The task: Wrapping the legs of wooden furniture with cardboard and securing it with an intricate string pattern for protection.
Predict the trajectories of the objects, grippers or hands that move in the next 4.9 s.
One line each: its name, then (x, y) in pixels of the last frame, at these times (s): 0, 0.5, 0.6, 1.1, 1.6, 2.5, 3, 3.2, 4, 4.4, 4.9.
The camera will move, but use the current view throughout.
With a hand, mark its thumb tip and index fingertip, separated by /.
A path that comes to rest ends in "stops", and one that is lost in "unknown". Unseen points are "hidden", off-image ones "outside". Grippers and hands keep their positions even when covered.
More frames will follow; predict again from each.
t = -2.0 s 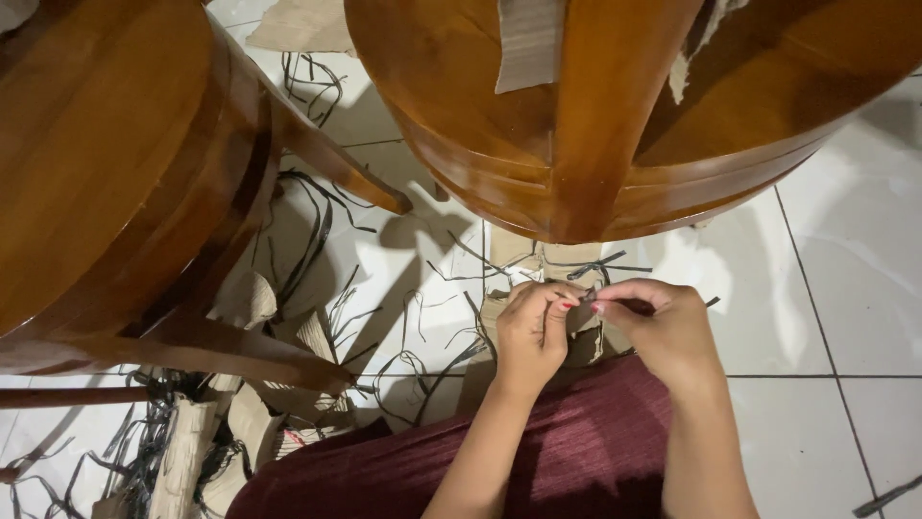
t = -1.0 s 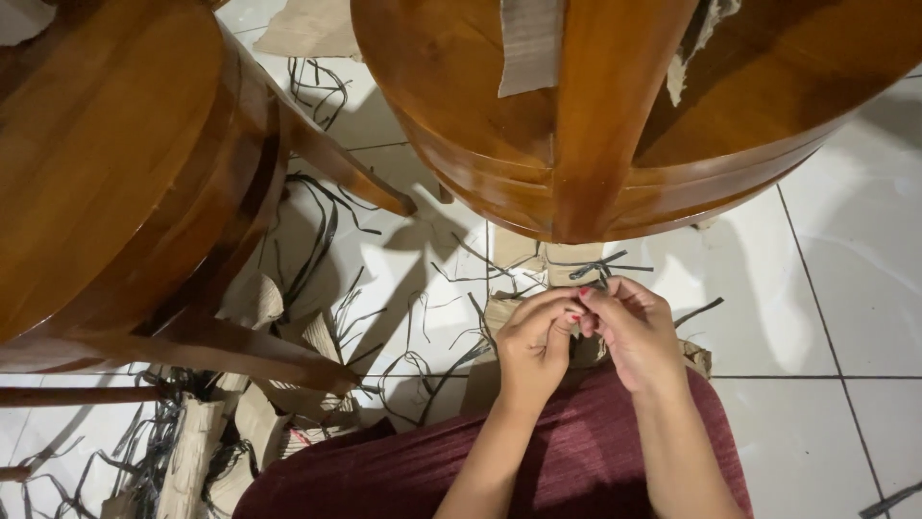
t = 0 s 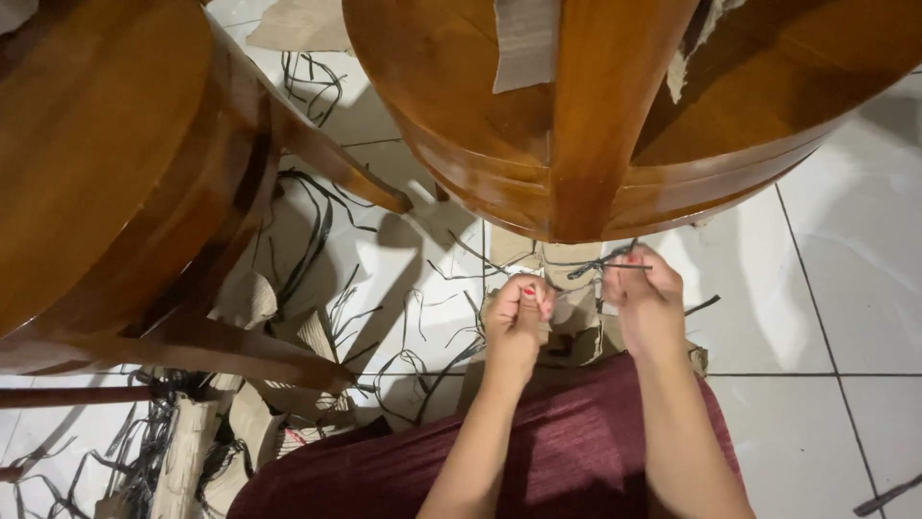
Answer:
black plastic string: (573, 288) (565, 287) (568, 285) (591, 286) (598, 289) (573, 279) (575, 284) (576, 283) (575, 294) (581, 286) (571, 277)
left hand: (525, 282)/(542, 307) (556, 305)/(543, 294) (570, 301)/(551, 290) (577, 296)/(581, 299) (574, 297)/(582, 300) (572, 295)/(562, 290) (568, 295)/(541, 305) (572, 298)/(536, 296) (567, 309)/(533, 315) (555, 302)/(525, 317) (474, 448)/(449, 439)
right hand: (630, 255)/(617, 275) (632, 243)/(626, 263) (635, 243)/(625, 265) (645, 255)/(630, 284) (593, 295)/(585, 308) (594, 284)/(576, 285) (600, 286)/(581, 288) (588, 293)/(583, 298) (585, 301)/(588, 289) (614, 281)/(631, 287) (540, 385)/(555, 397)

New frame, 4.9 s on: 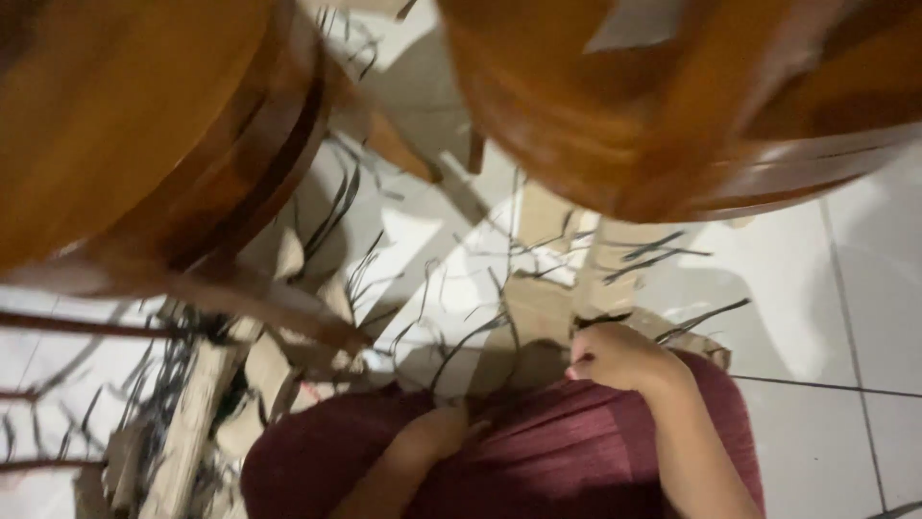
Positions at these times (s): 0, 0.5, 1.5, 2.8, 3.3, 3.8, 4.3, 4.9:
black plastic string: hidden hidden (472, 324) (573, 321) (545, 304) (528, 295) (532, 304) (579, 288)
left hand: (488, 426)/(462, 415) (502, 429)/(503, 438) (456, 309)/(465, 315) (591, 320)/(580, 296) (538, 306)/(549, 292) (533, 288)/(536, 298) (541, 302)/(533, 288) (529, 316)/(513, 291)
right hand: (570, 373)/(585, 386) (519, 346)/(532, 344) (501, 332)/(486, 339) (566, 310)/(584, 285) (534, 288)/(548, 267) (512, 277)/(531, 276) (511, 289)/(547, 275) (591, 296)/(588, 307)

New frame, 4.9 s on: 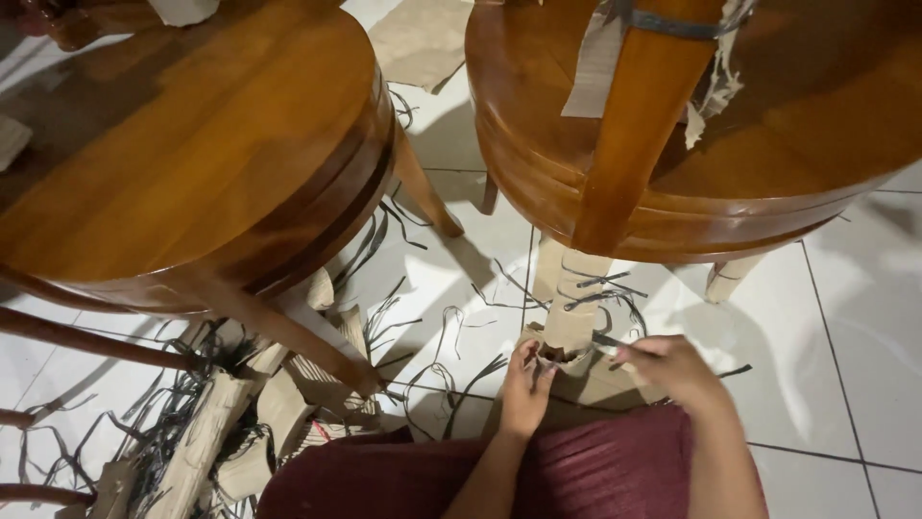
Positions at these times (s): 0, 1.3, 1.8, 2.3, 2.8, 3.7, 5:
black plastic string: (602, 342) (605, 321) (603, 331) (605, 329) (606, 330) (610, 320) (604, 320)
left hand: (551, 367)/(536, 342) (552, 323)/(552, 303) (555, 328)/(553, 308) (553, 328)/(551, 310) (554, 329)/(550, 310) (539, 313)/(544, 316) (576, 326)/(560, 298)
right hand: (617, 349)/(612, 360) (599, 342)/(593, 331) (589, 345)/(594, 341) (594, 341)/(603, 338) (585, 346)/(587, 338) (593, 324)/(601, 323) (592, 320)/(582, 306)

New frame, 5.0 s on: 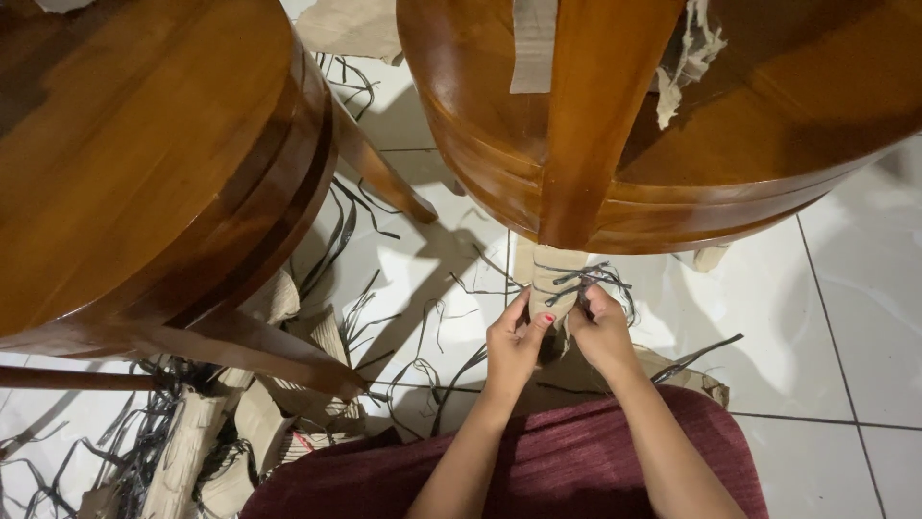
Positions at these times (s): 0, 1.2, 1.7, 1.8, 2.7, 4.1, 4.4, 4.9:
black plastic string: (582, 304) (575, 306) (568, 309) (567, 311) (578, 323) (557, 310) (559, 313) (547, 319)
left hand: (553, 313)/(535, 284) (528, 306)/(537, 283) (525, 284)/(530, 273) (531, 283)/(532, 270) (563, 317)/(569, 321) (547, 305)/(551, 299) (551, 310)/(551, 308) (550, 324)/(558, 334)
right hand: (569, 305)/(558, 290) (566, 311)/(559, 308) (534, 314)/(556, 299) (531, 314)/(554, 300) (588, 340)/(588, 326) (568, 321)/(555, 324) (558, 330)/(559, 335) (565, 340)/(552, 340)

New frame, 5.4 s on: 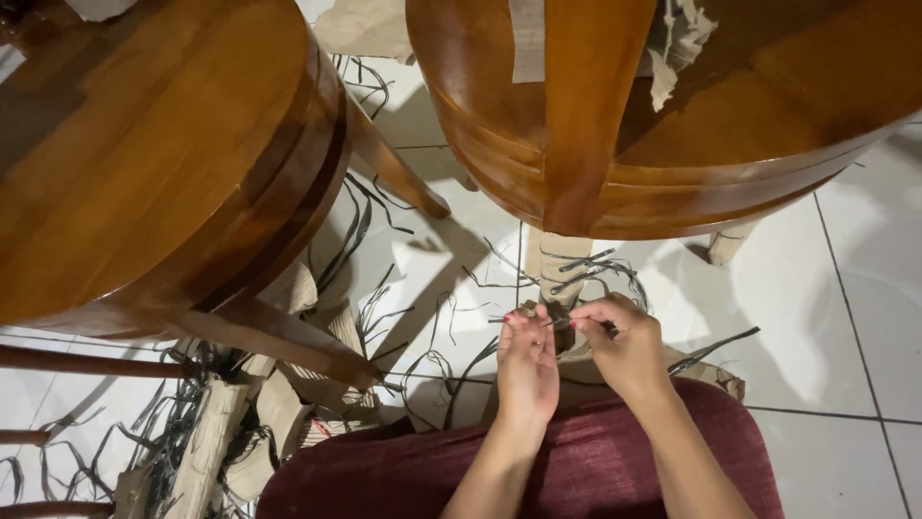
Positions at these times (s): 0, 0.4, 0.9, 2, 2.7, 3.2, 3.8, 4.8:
black plastic string: (550, 320) (561, 311) (570, 304) (577, 310) (571, 305) stops
left hand: (509, 316)/(527, 317) (498, 314)/(512, 318) (553, 303)/(556, 315) (575, 310)/(573, 306) (585, 312)/(578, 306) (571, 318)/(562, 309) (569, 322)/(562, 314) (562, 327)/(563, 312)
right hand: (577, 322)/(571, 318) (593, 295)/(591, 301) (592, 287)/(588, 288) (578, 332)/(578, 327) (572, 310)/(574, 310) (569, 308)/(571, 306) stops

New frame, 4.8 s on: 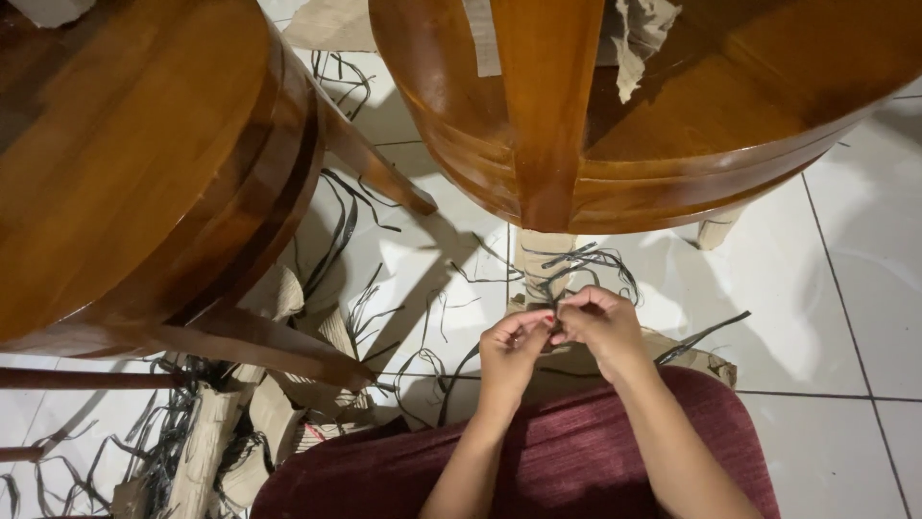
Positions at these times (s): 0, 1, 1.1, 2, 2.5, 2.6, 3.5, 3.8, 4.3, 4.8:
black plastic string: (452, 379) (452, 379) (452, 379) (452, 379) (452, 379) (452, 379) (452, 379) (452, 379) (468, 339) (511, 326)
left hand: (551, 325)/(551, 310) (549, 323)/(552, 314) (545, 320)/(551, 316) (529, 311)/(537, 313) (515, 419)/(507, 379) (524, 454)/(516, 464) (529, 449)/(529, 446) (532, 451)/(532, 442) (528, 418)/(521, 413) (453, 349)/(450, 322)
right hand: (555, 311)/(559, 304) (560, 326)/(555, 311) (559, 330)/(554, 314) (581, 300)/(577, 304) (589, 348)/(582, 359) (568, 370)/(562, 381) (470, 368)/(462, 369) (468, 380)/(458, 374) (444, 356)/(429, 347) (501, 412)/(488, 414)

